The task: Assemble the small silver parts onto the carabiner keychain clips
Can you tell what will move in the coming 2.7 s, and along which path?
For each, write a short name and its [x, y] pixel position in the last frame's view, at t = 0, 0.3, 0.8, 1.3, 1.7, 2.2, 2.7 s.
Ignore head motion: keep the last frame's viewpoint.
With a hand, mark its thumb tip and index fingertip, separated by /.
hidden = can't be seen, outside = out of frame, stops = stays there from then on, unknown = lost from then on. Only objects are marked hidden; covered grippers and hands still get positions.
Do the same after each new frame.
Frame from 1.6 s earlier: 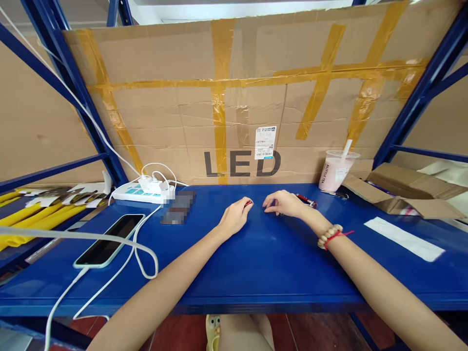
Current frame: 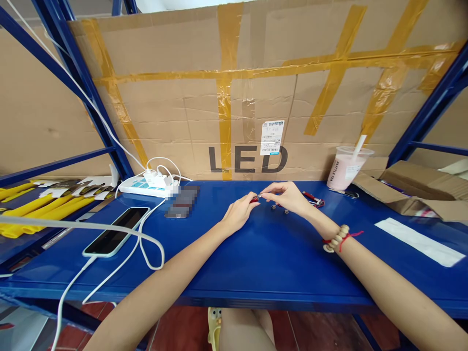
right hand: [261, 195]/[260, 196] [261, 200]/[260, 200] [262, 203]/[264, 206] [255, 204]/[264, 214] [256, 199]/[263, 210] [268, 188]/[263, 199] [257, 191]/[254, 198]

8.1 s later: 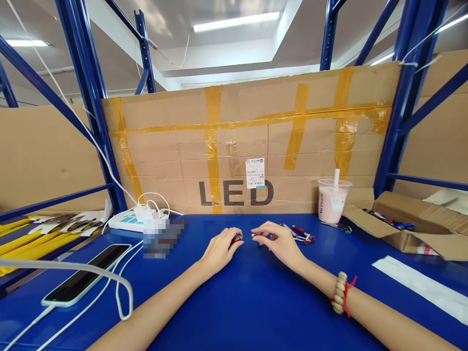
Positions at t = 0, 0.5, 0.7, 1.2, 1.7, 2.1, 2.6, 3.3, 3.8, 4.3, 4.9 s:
red mini flashlight body: [237, 238] [244, 241] [246, 246] [249, 253] [249, 251] [247, 248] [243, 244] [246, 248] [246, 248] [247, 251] [244, 251]
small silver end cap: [253, 235] [251, 240] [253, 244] [256, 252] [253, 250] [252, 247] [250, 243] [252, 248] [252, 248] [254, 249] [250, 250]
left hand: [242, 240]/[244, 239] [248, 243]/[252, 244] [250, 247]/[254, 249] [252, 254]/[256, 255] [252, 254]/[252, 256] [250, 251]/[258, 246] [247, 245]/[251, 241] [248, 249]/[253, 249] [249, 250]/[254, 249] [251, 252]/[252, 255] [250, 253]/[257, 251]
right hand: [252, 237]/[250, 234] [254, 238]/[252, 239] [253, 243]/[252, 244] [254, 256]/[259, 258] [250, 253]/[260, 265] [251, 249]/[258, 260] [251, 245]/[254, 241] [252, 243]/[255, 248] [253, 246]/[256, 249] [253, 250]/[257, 250] [248, 255]/[256, 259]

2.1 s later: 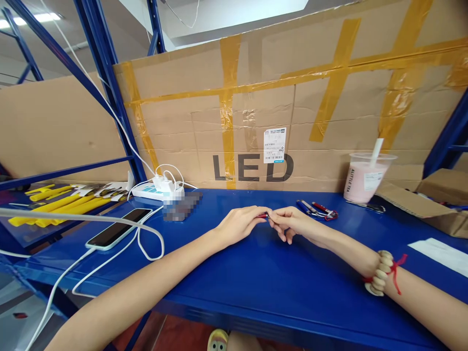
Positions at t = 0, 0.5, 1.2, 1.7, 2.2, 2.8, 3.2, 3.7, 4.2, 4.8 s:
red mini flashlight body: [261, 215] [258, 213] [260, 216] [261, 216] [261, 218] [258, 219] [257, 210] [254, 207] [257, 215] [259, 217]
small silver end cap: [267, 214] [264, 212] [267, 216] [267, 216] [269, 218] [265, 217] [263, 209] [260, 206] [264, 215] [265, 217]
left hand: [265, 218]/[273, 214] [261, 213]/[266, 210] [262, 217]/[268, 217] [263, 218]/[269, 218] [265, 220]/[267, 222] [265, 220]/[272, 220] [261, 211]/[267, 212] [257, 208]/[262, 209] [262, 216]/[266, 219] [263, 219]/[266, 223]
right hand: [266, 215]/[273, 228] [266, 213]/[269, 211] [268, 211]/[270, 217] [268, 214]/[271, 218] [268, 218]/[272, 219] [262, 221]/[271, 227] [264, 210]/[264, 216] [266, 211]/[262, 207] [266, 215]/[265, 214] [265, 217]/[268, 218]

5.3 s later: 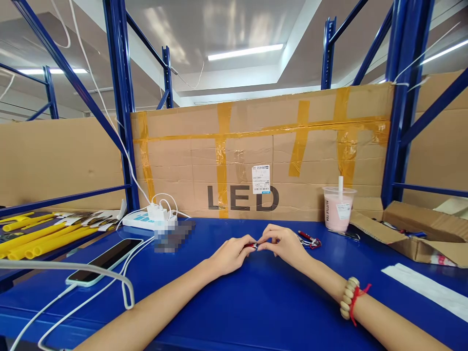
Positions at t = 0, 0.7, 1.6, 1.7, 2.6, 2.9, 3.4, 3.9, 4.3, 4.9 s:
left hand: [252, 247]/[257, 249] [253, 249]/[251, 253] [256, 244]/[259, 244] [255, 244]/[259, 245] [257, 246]/[263, 252] [257, 246]/[266, 244] [251, 238]/[257, 239] [252, 241]/[256, 242] [251, 247]/[255, 247] [254, 249]/[254, 253]
right hand: [256, 245]/[259, 247] [254, 247]/[258, 249] [256, 243]/[259, 246] [256, 244]/[260, 246] [258, 242]/[267, 258] [255, 241]/[267, 257] [258, 239]/[258, 237] [259, 238]/[258, 239] [256, 243]/[258, 245] [258, 243]/[260, 247]

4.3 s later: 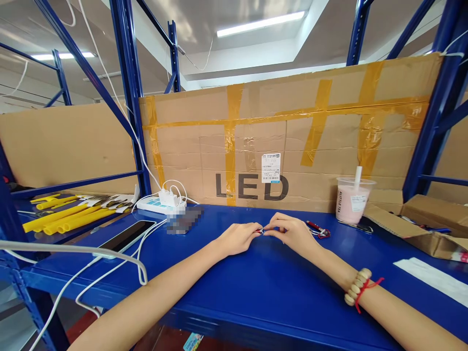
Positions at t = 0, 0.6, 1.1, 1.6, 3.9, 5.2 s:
red mini flashlight body: [257, 231] [258, 233] [259, 232] [258, 227] [245, 220] hidden
small silver end cap: [262, 231] [263, 233] [265, 232] [270, 216] [282, 232] [282, 232]
left hand: [259, 233]/[262, 233] [262, 235]/[261, 238] [262, 235]/[267, 232] [261, 230]/[264, 228] [253, 219]/[248, 224] [256, 231]/[269, 234]
right hand: [264, 230]/[265, 231] [265, 229]/[267, 234] [263, 230]/[262, 237] [273, 215]/[271, 220] unknown

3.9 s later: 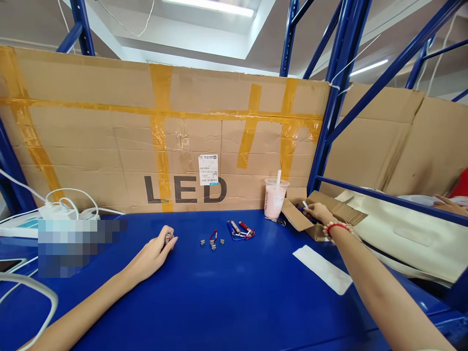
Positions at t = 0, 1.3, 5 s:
left hand: [176, 236]/[172, 241] [179, 249]/[195, 249] [182, 240]/[184, 229]

